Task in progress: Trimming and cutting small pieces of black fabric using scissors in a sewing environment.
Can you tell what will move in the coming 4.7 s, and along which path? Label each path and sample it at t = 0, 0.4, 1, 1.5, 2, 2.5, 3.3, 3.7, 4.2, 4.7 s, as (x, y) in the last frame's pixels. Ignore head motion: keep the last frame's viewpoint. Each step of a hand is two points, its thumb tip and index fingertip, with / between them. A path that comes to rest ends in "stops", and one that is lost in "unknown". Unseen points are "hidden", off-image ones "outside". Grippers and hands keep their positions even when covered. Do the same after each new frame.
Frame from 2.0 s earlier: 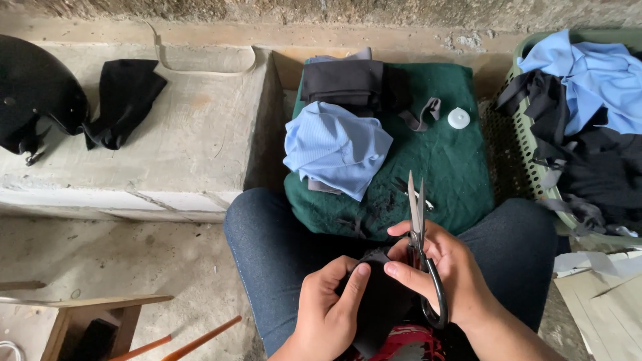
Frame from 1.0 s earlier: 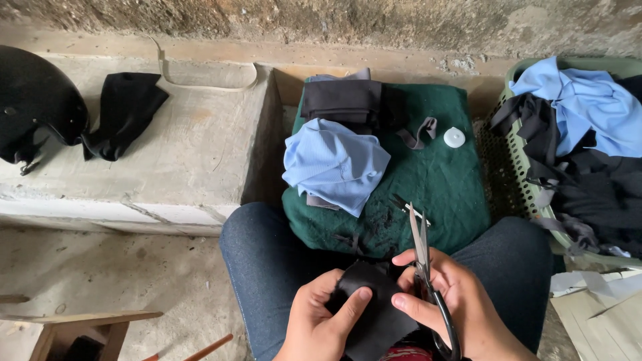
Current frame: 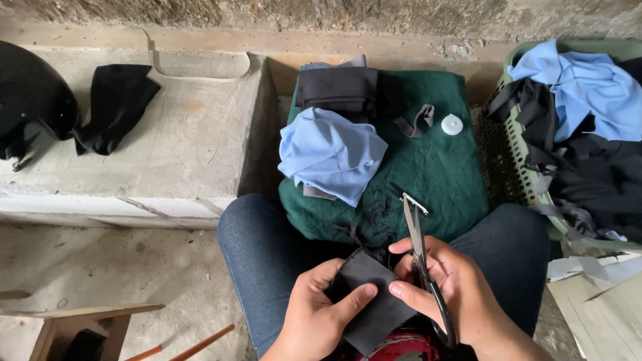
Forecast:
black-handled scissors: (421, 266) (443, 291) (442, 320) (438, 321) (435, 318) stops
small folded black fabric piece: (371, 301) (364, 291) (367, 288) (363, 287) (362, 287) (359, 286) (356, 284) stops
left hand: (375, 284)/(370, 284) (366, 275)/(358, 279) (374, 285)/(358, 268) (370, 283)/(353, 269) (370, 283)/(354, 267) (370, 283)/(353, 267) (365, 279)/(348, 270) stops
right hand: (395, 287)/(394, 253) (458, 337)/(410, 284) outside/(409, 316) outside/(400, 301) outside/(404, 304) (434, 360)/(401, 303) (429, 357)/(405, 304) (421, 354)/(408, 305) stops

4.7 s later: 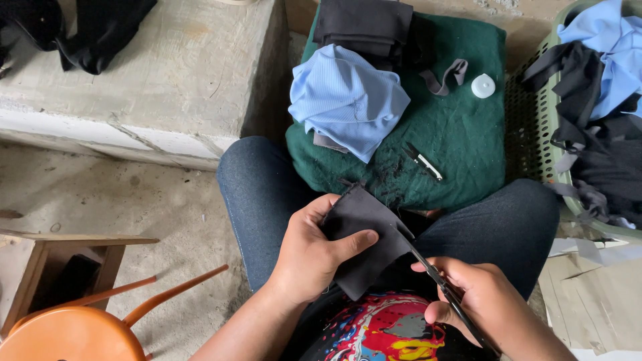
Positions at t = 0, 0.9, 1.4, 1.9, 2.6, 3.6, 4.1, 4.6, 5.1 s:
left hand: (375, 234)/(356, 224) (375, 234)/(365, 221) (367, 216)/(366, 227) (366, 217)/(360, 230) (380, 235)/(372, 230) (378, 234)/(370, 233) (370, 219)/(367, 235) (374, 224)/(373, 236) (374, 224)/(369, 240)

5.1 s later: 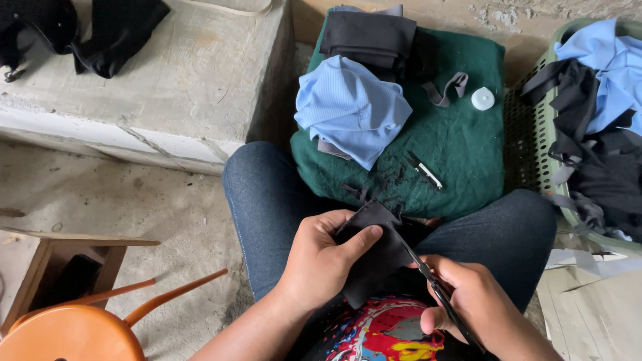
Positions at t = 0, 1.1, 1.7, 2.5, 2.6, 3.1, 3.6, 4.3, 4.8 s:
black-handled scissors: (431, 279) (427, 275) (425, 274) stops
left hand: (378, 227)/(373, 242) (383, 234)/(370, 252) (383, 234)/(370, 252) (381, 233)/(363, 252) (381, 233)/(363, 252) (381, 233)/(355, 254) (371, 221)/(372, 242) (371, 220)/(369, 243) (372, 221)/(373, 240)
right hand: (412, 319)/(411, 268) (426, 321)/(402, 267) (421, 316)/(406, 273) (411, 308)/(409, 270) (410, 309)/(408, 269) (402, 307)/(412, 269) (399, 307)/(410, 272) (399, 304)/(408, 266) (417, 323)/(414, 283)

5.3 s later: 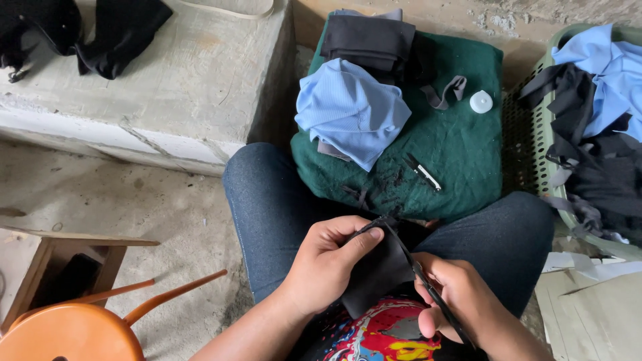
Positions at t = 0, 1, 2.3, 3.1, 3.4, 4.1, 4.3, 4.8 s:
black-handled scissors: (421, 276) (419, 273) (471, 251) (480, 252) (477, 254) (489, 257) (487, 258) (483, 262)
small folded black fabric piece: (378, 266) (380, 270) (387, 260) (395, 263) (395, 260) (400, 256) (400, 257) (399, 265)
left hand: (380, 232)/(383, 248) (384, 236)/(386, 256) (374, 227)/(373, 248) (384, 241)/(382, 250) (383, 241)/(380, 251) (381, 239)/(381, 245) (380, 238)/(378, 248) (397, 258)/(391, 259)
right hand: (426, 322)/(412, 289) (408, 310)/(397, 265) (425, 262)/(436, 228) (434, 267)/(444, 227) (428, 267)/(440, 228) (439, 263)/(452, 228) (441, 265)/(452, 231) (438, 273)/(451, 235)

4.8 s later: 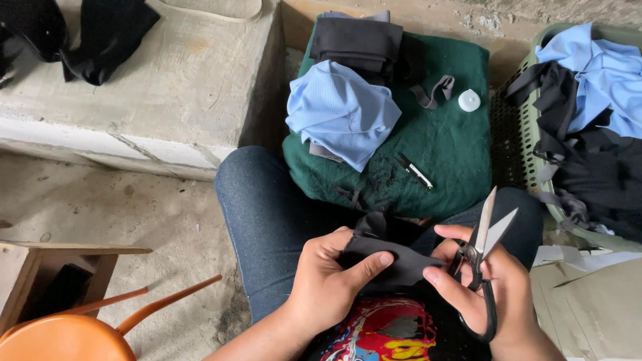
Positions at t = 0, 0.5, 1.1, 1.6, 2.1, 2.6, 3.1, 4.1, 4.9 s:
black-handled scissors: (473, 258) (454, 270) (454, 277) (449, 276) (465, 228) (474, 235) (451, 271) (425, 278) (423, 278)
small folded black fabric piece: (391, 264) (392, 268) (398, 280) (396, 278) (392, 263) (398, 253) (400, 274) (389, 283) (389, 284)
left hand: (389, 256)/(384, 258) (397, 266)/(397, 260) (401, 277)/(406, 267) (392, 266)/(402, 268) (383, 247)/(397, 252) (375, 236)/(379, 257) (385, 249)/(390, 267) (387, 249)/(389, 272) (386, 248)/(385, 272)
right hand: (430, 269)/(441, 232) (427, 338)/(434, 234) (430, 346)/(440, 246) (423, 338)/(437, 244) (433, 277)/(431, 210) (428, 256)/(436, 222) (444, 265)/(415, 256) (431, 338)/(410, 288) (415, 331)/(406, 284)

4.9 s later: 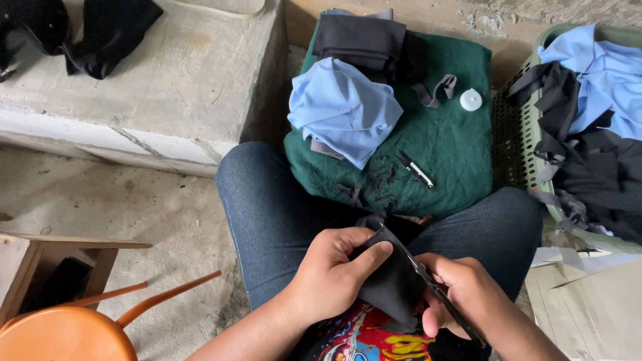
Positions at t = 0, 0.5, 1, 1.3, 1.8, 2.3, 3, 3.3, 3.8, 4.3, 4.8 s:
black-handled scissors: (424, 274) (426, 273) (424, 274) (423, 275) (421, 275) (429, 265) (463, 249) (487, 226) (489, 222) (461, 178) (452, 162)
small folded black fabric piece: (391, 279) (392, 280) (392, 281) (391, 281) (391, 281) (390, 280) (402, 262) (412, 230) (411, 231) (361, 213) (385, 213)
left hand: (388, 243)/(387, 267) (390, 246)/(394, 269) (392, 247)/(395, 271) (392, 247)/(395, 268) (392, 247)/(392, 271) (389, 248)/(382, 273) (401, 234)/(400, 245) (400, 232)/(406, 221) (398, 242)/(407, 229) (349, 205)/(349, 213) (376, 220)/(373, 229)
right hand: (416, 326)/(407, 280) (430, 333)/(408, 280) (419, 316)/(402, 282) (421, 314)/(405, 288) (428, 318)/(402, 282) (432, 313)/(406, 264) (428, 282)/(423, 229) (439, 245)/(449, 208) (441, 243)/(453, 204) (437, 194)/(468, 173) (438, 195)/(463, 141)

